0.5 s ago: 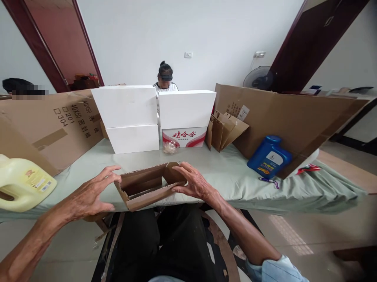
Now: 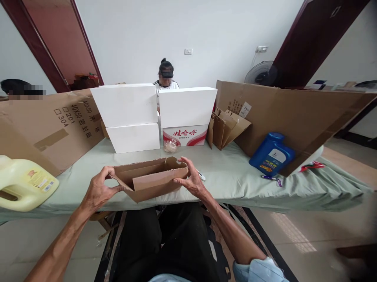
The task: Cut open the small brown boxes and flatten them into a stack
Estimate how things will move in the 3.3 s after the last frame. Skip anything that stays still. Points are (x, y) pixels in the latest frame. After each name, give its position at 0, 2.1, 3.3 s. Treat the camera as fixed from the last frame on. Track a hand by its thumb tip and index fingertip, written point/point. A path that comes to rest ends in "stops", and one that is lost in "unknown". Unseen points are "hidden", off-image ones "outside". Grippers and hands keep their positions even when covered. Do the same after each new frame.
small brown cardboard box: (150, 179) (199, 169) (200, 194)
left hand: (126, 182)/(112, 178) (147, 180)/(145, 177) (166, 187)/(160, 186)
right hand: (172, 179)/(175, 162) (231, 206)/(221, 204) (248, 240)/(231, 231)

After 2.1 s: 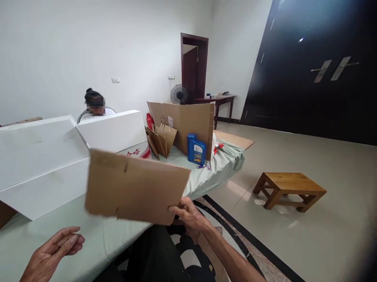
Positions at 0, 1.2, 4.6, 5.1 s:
small brown cardboard box: (137, 188) (149, 212) (163, 145) (164, 143)
left hand: (78, 234)/(79, 231) (107, 227)/(106, 229) unknown
right hand: (169, 209)/(166, 211) (187, 232)/(179, 232) (167, 150)/(166, 144) (168, 148)/(167, 143)

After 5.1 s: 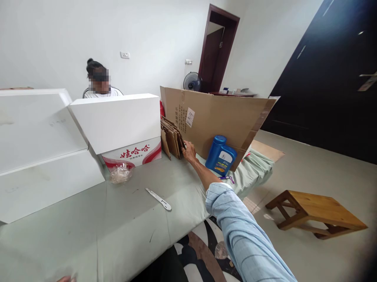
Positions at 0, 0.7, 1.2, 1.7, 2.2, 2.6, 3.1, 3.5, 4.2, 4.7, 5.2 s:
right hand: (183, 148)/(182, 142) (183, 151)/(183, 146) (155, 197)/(156, 192) (141, 195)/(140, 193) (119, 209)/(119, 209) (119, 210)/(118, 210) (119, 208)/(120, 211) (111, 218)/(110, 213) outside/(78, 251) outside/(84, 241) (79, 275)/(91, 240)

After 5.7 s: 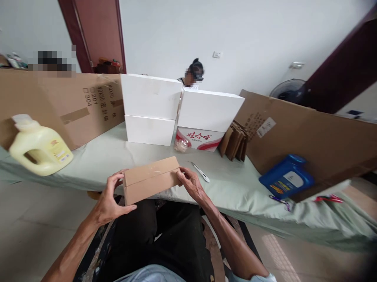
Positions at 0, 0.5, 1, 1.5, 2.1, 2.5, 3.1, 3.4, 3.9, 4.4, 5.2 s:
small brown cardboard box: (151, 180) (154, 180) (157, 181) (158, 182) (158, 182) (158, 183) (156, 184) (151, 180) (148, 176) (144, 176) (144, 176)
white utility knife: (201, 172) (201, 167) (175, 180) (170, 182) (170, 179) (172, 178) (177, 177) (200, 171) (198, 176) (197, 181) (197, 181)
left hand: (135, 204)/(123, 176) (132, 202)/(125, 181) (135, 200)/(131, 180) (134, 201)/(133, 180) (134, 201)/(134, 181) (135, 201)/(139, 176) (132, 202)/(136, 181) (129, 199)/(129, 175) (124, 197)/(129, 170) (127, 184)/(134, 166) (146, 160)/(146, 164)
right hand: (178, 170)/(174, 168) (203, 170)/(203, 171) (181, 180)/(178, 182) (176, 181)/(178, 187) (177, 180)/(178, 182) (178, 179)/(179, 181) (185, 177)/(186, 178) (202, 173)/(204, 176) (171, 175)/(171, 157) (155, 175)/(157, 149) (154, 166)/(155, 157)

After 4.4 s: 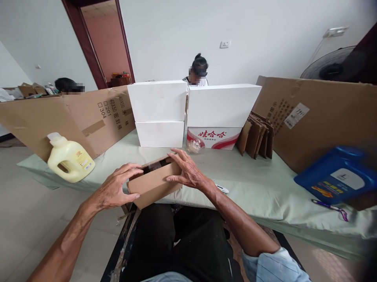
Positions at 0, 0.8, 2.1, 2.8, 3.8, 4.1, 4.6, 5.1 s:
small brown cardboard box: (154, 182) (154, 182) (153, 180) (160, 176) (154, 167) (152, 165) (153, 169) (153, 172)
crumpled wad of clear tape: (194, 146) (194, 146) (194, 146) (194, 146) (193, 148) (192, 150) (193, 153) (198, 154)
left hand: (138, 190)/(144, 172) (154, 166)/(155, 170) (159, 174)/(155, 170) (158, 173)/(159, 165) unknown
right hand: (164, 180)/(165, 153) (164, 171)/(165, 162) (162, 169)/(163, 172) (179, 163)/(182, 171) (197, 147)/(198, 147) (194, 149)/(198, 146) (197, 151)/(199, 151) (200, 149)/(202, 150)

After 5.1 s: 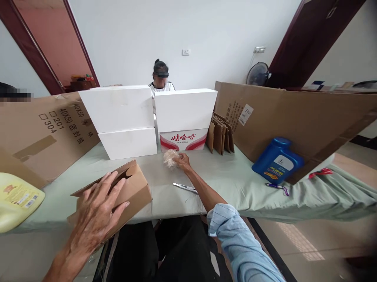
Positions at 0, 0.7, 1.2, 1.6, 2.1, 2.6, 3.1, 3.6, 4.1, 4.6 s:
small brown cardboard box: (117, 194) (117, 171) (120, 164) (122, 166) (124, 168) (116, 172) stops
crumpled wad of clear tape: (171, 158) (181, 177) (174, 183) (170, 189) (169, 193) (164, 208) (166, 210) (153, 221) (155, 217) (155, 214)
left hand: (122, 196)/(126, 179) (118, 181)/(127, 167) (114, 166)/(120, 163) (119, 160)/(126, 156) (115, 164)/(120, 152) (168, 225)/(170, 185) (167, 220)/(171, 184) (160, 225)/(160, 194) (161, 240)/(158, 189) (148, 207)/(153, 196)
right hand: (172, 153)/(176, 154) (184, 182)/(186, 174) (179, 189)/(181, 179) (175, 194)/(176, 183) (174, 197)/(175, 187) (165, 207)/(166, 195) (162, 205)/(163, 191) (170, 204)/(167, 183) (161, 216)/(155, 198) (162, 215)/(150, 196)

